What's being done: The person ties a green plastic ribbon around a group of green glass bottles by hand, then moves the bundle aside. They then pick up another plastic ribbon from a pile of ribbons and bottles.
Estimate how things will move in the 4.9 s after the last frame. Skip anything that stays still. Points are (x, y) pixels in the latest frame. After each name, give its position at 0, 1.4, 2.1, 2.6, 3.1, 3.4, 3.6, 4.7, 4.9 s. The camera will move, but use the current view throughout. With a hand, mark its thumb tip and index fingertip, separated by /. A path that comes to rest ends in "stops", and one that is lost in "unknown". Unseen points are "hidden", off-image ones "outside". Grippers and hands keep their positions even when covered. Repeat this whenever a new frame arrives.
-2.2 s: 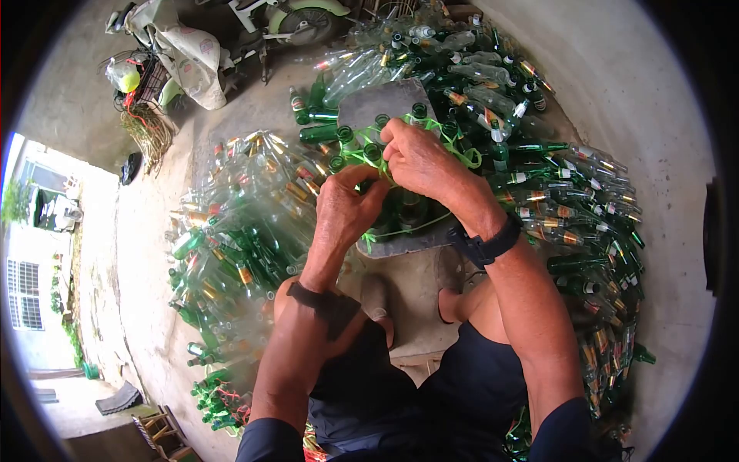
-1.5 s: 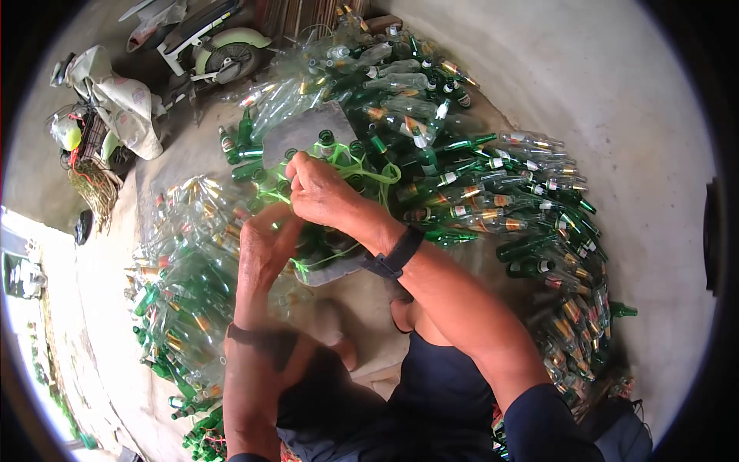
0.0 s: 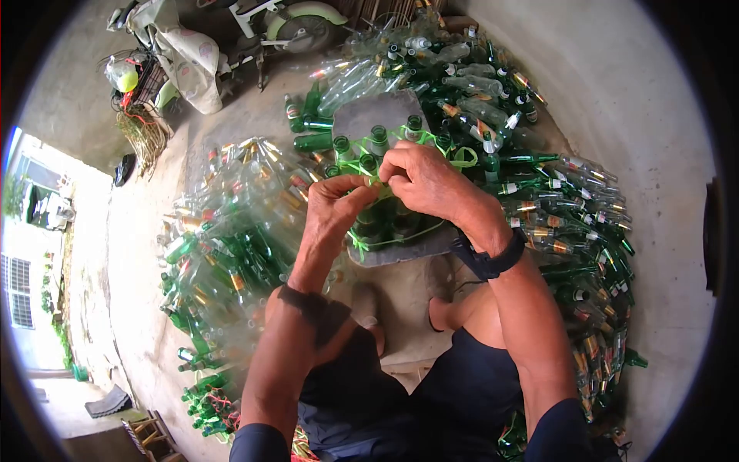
green plastic ribbon: (379, 176) (381, 174) (384, 172) (383, 173) (385, 173) (386, 174) (391, 175) (396, 183) (396, 183)
right hand: (397, 176)/(391, 176) (392, 183)/(397, 186) (385, 172)/(397, 173) (381, 182)/(395, 182) (386, 178)/(396, 181) (391, 195)/(396, 194) (396, 215)/(401, 213) (406, 246)/(411, 244) (406, 249)/(411, 247)

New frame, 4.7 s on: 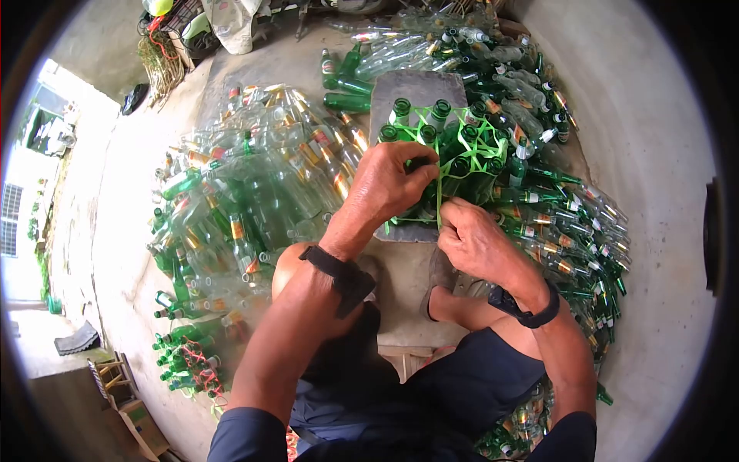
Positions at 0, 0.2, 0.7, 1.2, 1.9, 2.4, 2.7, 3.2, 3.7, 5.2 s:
left hand: (431, 170)/(430, 158) (432, 169)/(430, 158) (429, 169)/(429, 160) (429, 167)/(428, 158) (431, 169)/(431, 162) (431, 170)/(431, 163) (429, 170)/(428, 162) (416, 158)/(414, 147) (256, 258)/(268, 239) (284, 427)/(258, 416)
right hand: (448, 228)/(453, 228) (448, 232)/(453, 231) (441, 229)/(445, 228) (437, 231)/(441, 230) (504, 169)/(507, 167) (509, 115)/(501, 98) (509, 130)/(493, 109) (594, 121)/(587, 108) (515, 304)/(511, 285) (503, 296)/(504, 286)

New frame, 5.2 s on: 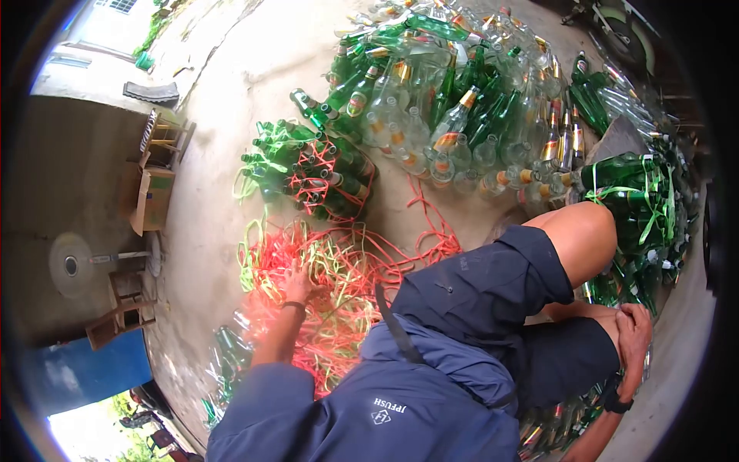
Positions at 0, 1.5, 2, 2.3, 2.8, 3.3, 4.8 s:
tangle of red and green ribbons: (318, 298) (309, 312) (302, 307) (305, 298) (308, 296) (306, 308) (312, 307)
left hand: (325, 289)/(309, 261) (329, 380)/(330, 378) (341, 323)/(348, 310) (345, 273)/(342, 244) (337, 278)/(339, 262) (338, 355)/(336, 349) (367, 310)/(370, 304)

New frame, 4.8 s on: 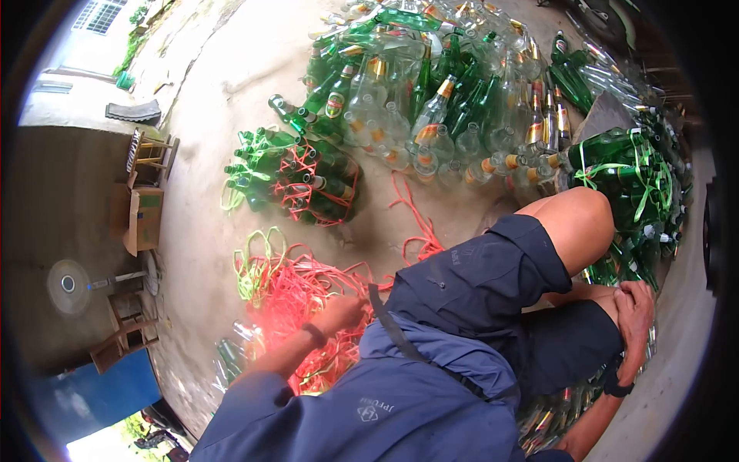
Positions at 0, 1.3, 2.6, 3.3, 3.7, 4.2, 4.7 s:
bundle of green glass bottles: (626, 176) (626, 176) (627, 187) (626, 189) (624, 189) (623, 193) (622, 196)
green plastic ribbon: (644, 171) (644, 171) (640, 187) (639, 186) (636, 184) (636, 189) (633, 196)
tangle of red and green ribbons: (303, 314) (424, 314) stops
left hand: (362, 311)/(365, 305) (661, 180)/(677, 173) (655, 200)/(652, 177) (654, 197)/(652, 179) (652, 196)/(651, 173) (650, 198)/(646, 177) (644, 199)/(649, 189)
right hand: (623, 293)/(626, 289) (618, 306)/(626, 301) (621, 310)/(629, 311) (620, 312)/(629, 307) (620, 312)/(630, 304) (622, 313)/(628, 316) (620, 314)/(628, 314)

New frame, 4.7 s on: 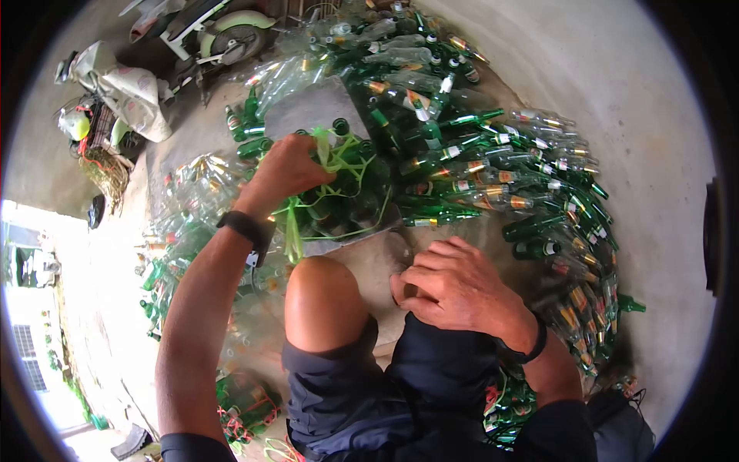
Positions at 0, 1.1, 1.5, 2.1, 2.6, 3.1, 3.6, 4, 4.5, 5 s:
bundle of green glass bottles: (329, 187) (317, 196) (295, 219) (282, 219) (230, 275) (206, 395) (263, 442) (285, 456) (284, 458) (279, 456)
green plastic ribbon: (323, 182) (303, 193) (277, 213) (254, 218) (196, 287) (183, 423) outside outside stops
left hand: (323, 174)/(321, 153) (313, 179)/(303, 164) (282, 202)/(271, 192) (263, 204)/(250, 193) (184, 266)/(182, 240) (176, 418)/(168, 393) outside/(237, 458) outside outside outside
right hand: (410, 303)/(421, 287) (407, 301)/(411, 289) (400, 302)/(401, 283) (400, 300)/(405, 282) (403, 294)/(401, 279) (416, 275)/(411, 261) unknown

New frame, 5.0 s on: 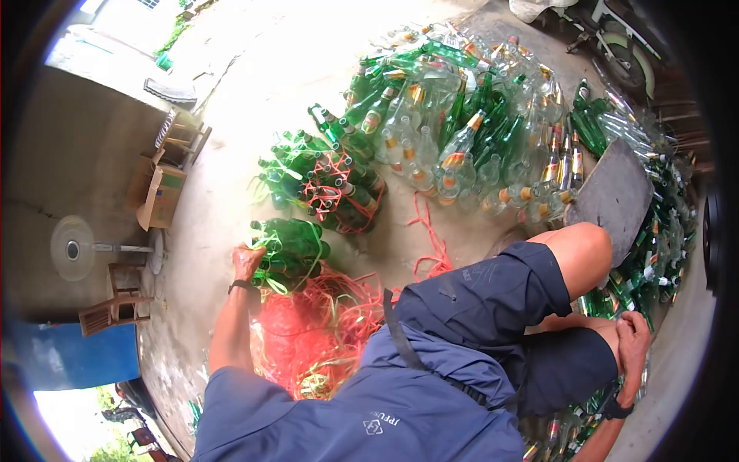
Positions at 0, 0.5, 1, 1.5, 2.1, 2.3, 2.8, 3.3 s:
bundle of green glass bottles: (288, 252) (291, 236) (291, 230) (291, 232) (289, 235) (287, 228) stops
green plastic ribbon: (271, 251) (276, 235) (273, 226) (275, 228) (272, 230) (274, 220) (275, 220) hidden
left hand: (261, 247)/(258, 238) (267, 234)/(262, 225) (268, 228)/(264, 219) (267, 227)/(265, 219) (267, 226)/(265, 218) (271, 227)/(264, 217) (260, 230)/(249, 215) (418, 207)/(411, 195)
right hand: (624, 323)/(626, 318) (624, 328)/(626, 321) (623, 327)/(625, 324) (621, 327)/(624, 322) (620, 318)/(622, 314) (616, 318)/(622, 312) (617, 319)/(624, 315) (611, 334)/(622, 326)

